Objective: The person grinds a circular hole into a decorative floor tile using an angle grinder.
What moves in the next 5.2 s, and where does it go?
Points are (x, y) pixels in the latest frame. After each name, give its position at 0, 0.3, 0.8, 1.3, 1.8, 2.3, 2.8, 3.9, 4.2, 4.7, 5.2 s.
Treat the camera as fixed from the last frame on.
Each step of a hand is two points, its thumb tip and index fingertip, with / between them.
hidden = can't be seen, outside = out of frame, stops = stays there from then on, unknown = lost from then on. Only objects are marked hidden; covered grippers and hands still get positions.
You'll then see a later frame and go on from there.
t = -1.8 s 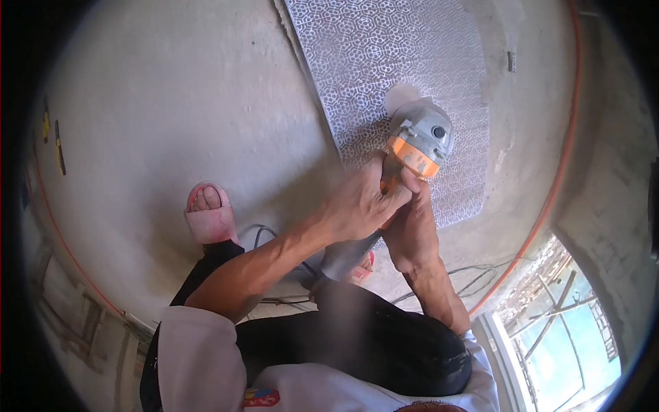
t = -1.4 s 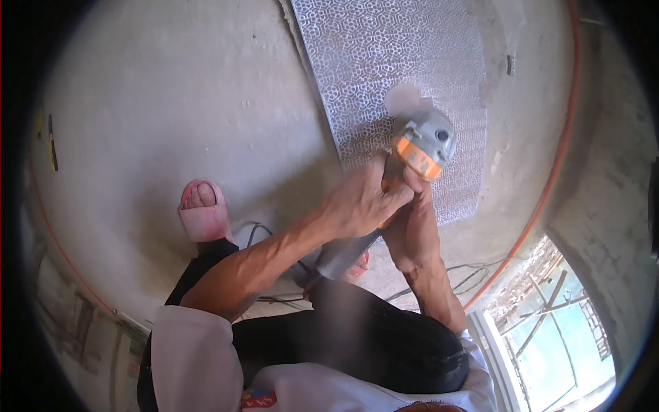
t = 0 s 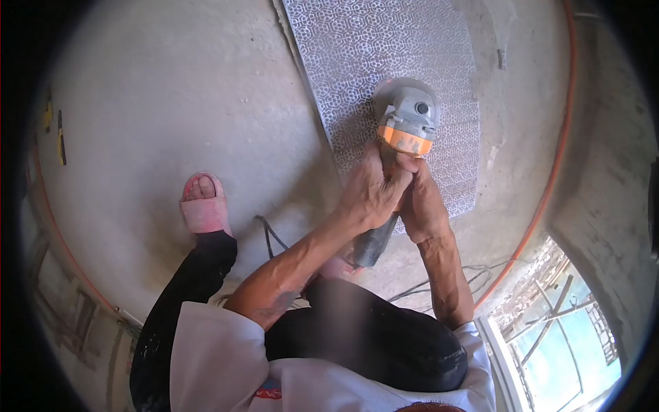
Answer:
orange and grey angle grinder: (402, 152) (406, 157) (412, 162) (302, 149) (257, 160) (251, 160) (214, 139) (299, 158) (361, 184) (385, 171) (383, 160)
patterned floor tile with hole: (390, 84) (390, 84) (390, 84) (382, 90) (384, 86) (389, 98) (384, 102) (390, 100) stops
left hand: (411, 161)/(384, 148) (418, 163)/(391, 152) (429, 171)/(405, 152) (323, 152)/(316, 151) (269, 164)/(271, 160) (251, 162)/(261, 159) (215, 147)/(225, 142) (308, 175)/(301, 152) (363, 203)/(349, 153) (391, 180)/(386, 162) (390, 165)/(385, 148)
right hand: (406, 154)/(388, 148) (410, 159)/(394, 152) (418, 164)/(403, 157) (422, 225)/(470, 199) (396, 228)/(436, 217) (387, 235)/(403, 219) (355, 229)/(361, 209) (347, 217)/(352, 190) (380, 204)/(345, 184) (398, 180)/(372, 166) (397, 169)/(373, 153)

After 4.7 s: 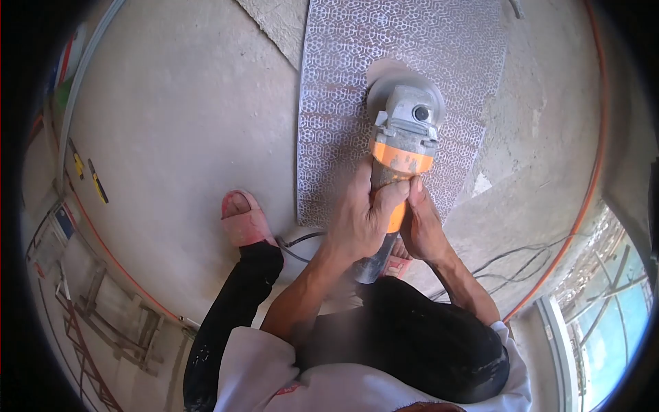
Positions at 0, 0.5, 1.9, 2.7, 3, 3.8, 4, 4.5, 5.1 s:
orange and grey angle grinder: (398, 169) (394, 155) (399, 161) (383, 173) (351, 190) (402, 168) (402, 172) (395, 164) (392, 162)
left hand: (401, 183)/(397, 157) (395, 164)/(393, 141) (401, 175)/(402, 165) (381, 192)/(388, 179) (352, 209)/(363, 186) (405, 182)/(397, 175) (401, 183)/(399, 175) (395, 184)/(399, 176) (397, 192)/(394, 175)
right hand: (417, 178)/(387, 161) (413, 163)/(388, 145) (419, 172)/(391, 161) (402, 186)/(382, 174) (368, 209)/(355, 183) (420, 183)/(392, 169) (419, 182)/(389, 173) (415, 179)/(386, 167) (413, 174)/(379, 169)

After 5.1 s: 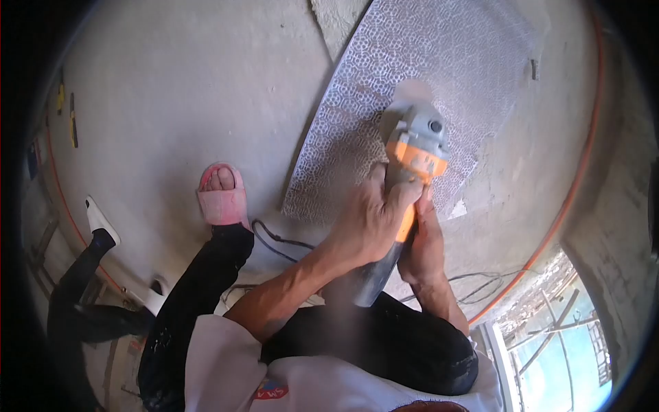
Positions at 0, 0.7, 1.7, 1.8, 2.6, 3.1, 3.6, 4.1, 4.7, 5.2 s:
orange and grey angle grinder: (412, 174) (407, 182) (408, 180) (407, 183) (396, 177) (388, 178) (402, 170) (408, 167) (418, 168) (403, 224)
left hand: (417, 201)/(409, 186) (408, 196)/(412, 190) (410, 206)/(413, 190) (406, 201)/(411, 186) (412, 190)/(408, 172) (396, 191)/(406, 175) (410, 176)/(411, 159) (421, 182)/(416, 164) (428, 177)/(410, 161) (413, 249)/(404, 213)
right hand: (430, 189)/(394, 177) (420, 199)/(392, 183) (428, 195)/(395, 181) (423, 193)/(393, 180) (413, 190)/(389, 178) (413, 189)/(379, 176) (425, 181)/(393, 166) (425, 183)/(397, 171) (436, 179)/(404, 169) (419, 231)/(389, 205)

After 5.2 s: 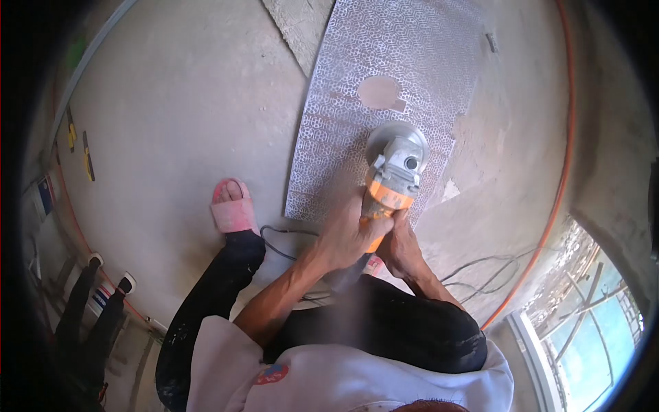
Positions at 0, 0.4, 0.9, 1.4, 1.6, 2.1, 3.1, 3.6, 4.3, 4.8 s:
orange and grey angle grinder: (385, 202) (384, 181) (360, 129) (356, 127) (354, 126) (380, 184) (383, 171) (380, 159) (385, 162) (388, 159)
left hand: (393, 219)/(383, 191) (387, 204)/(367, 171) (356, 142)/(353, 121) (360, 143)/(348, 116) (359, 143)/(344, 117) (384, 202)/(368, 174) (385, 181)/(368, 167) (384, 177)/(365, 165) (388, 193)/(379, 176) (395, 187)/(372, 169)
right hand: (402, 207)/(375, 190) (385, 188)/(367, 169) (360, 134)/(347, 123) (360, 127)/(344, 121) (359, 127)/(342, 121) (381, 190)/(367, 176) (384, 170)/(366, 164) (384, 163)/(365, 162) (392, 163)/(368, 162) (400, 158)/(376, 159)

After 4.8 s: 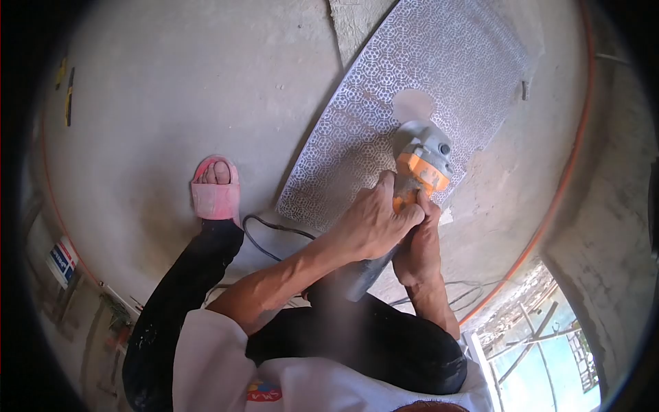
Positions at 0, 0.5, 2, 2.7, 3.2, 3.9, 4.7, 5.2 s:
orange and grey angle grinder: (415, 185) (408, 193) (414, 197) (417, 174) (410, 163) (401, 161) (404, 158) (399, 204)
left hand: (420, 218)/(393, 190) (418, 226)/(390, 194) (420, 215)/(395, 196) (425, 202)/(402, 171) (414, 188)/(390, 159) (403, 181)/(380, 153) (411, 181)/(379, 158) (402, 228)/(384, 205)
right hand: (429, 189)/(399, 180) (419, 201)/(393, 192) (424, 204)/(398, 192) (431, 182)/(396, 171) (420, 177)/(388, 168) (415, 168)/(379, 157) (416, 162)/(383, 151) (410, 208)/(379, 194)

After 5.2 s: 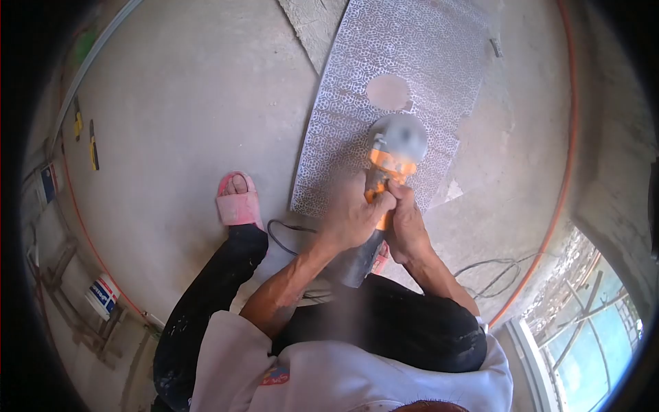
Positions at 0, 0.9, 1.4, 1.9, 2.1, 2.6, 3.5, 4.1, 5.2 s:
orange and grey angle grinder: (387, 176) (389, 169) (379, 164) (398, 178) (395, 180) (391, 162) (387, 153) (383, 142) (389, 142)
left hand: (391, 196)/(375, 181) (393, 187)/(375, 171) (386, 179)/(365, 165) (400, 196)/(384, 169) (394, 199)/(380, 167) (392, 179)/(377, 156) (388, 170)/(366, 158) (387, 163)/(366, 154) (395, 161)/(373, 152)
right hand: (397, 177)/(370, 173) (398, 170)/(374, 170) (391, 163)/(365, 162) (399, 183)/(376, 177) (392, 186)/(377, 175) (394, 163)/(375, 156) (390, 151)/(373, 150) (389, 144)/(370, 142) (398, 149)/(380, 146)

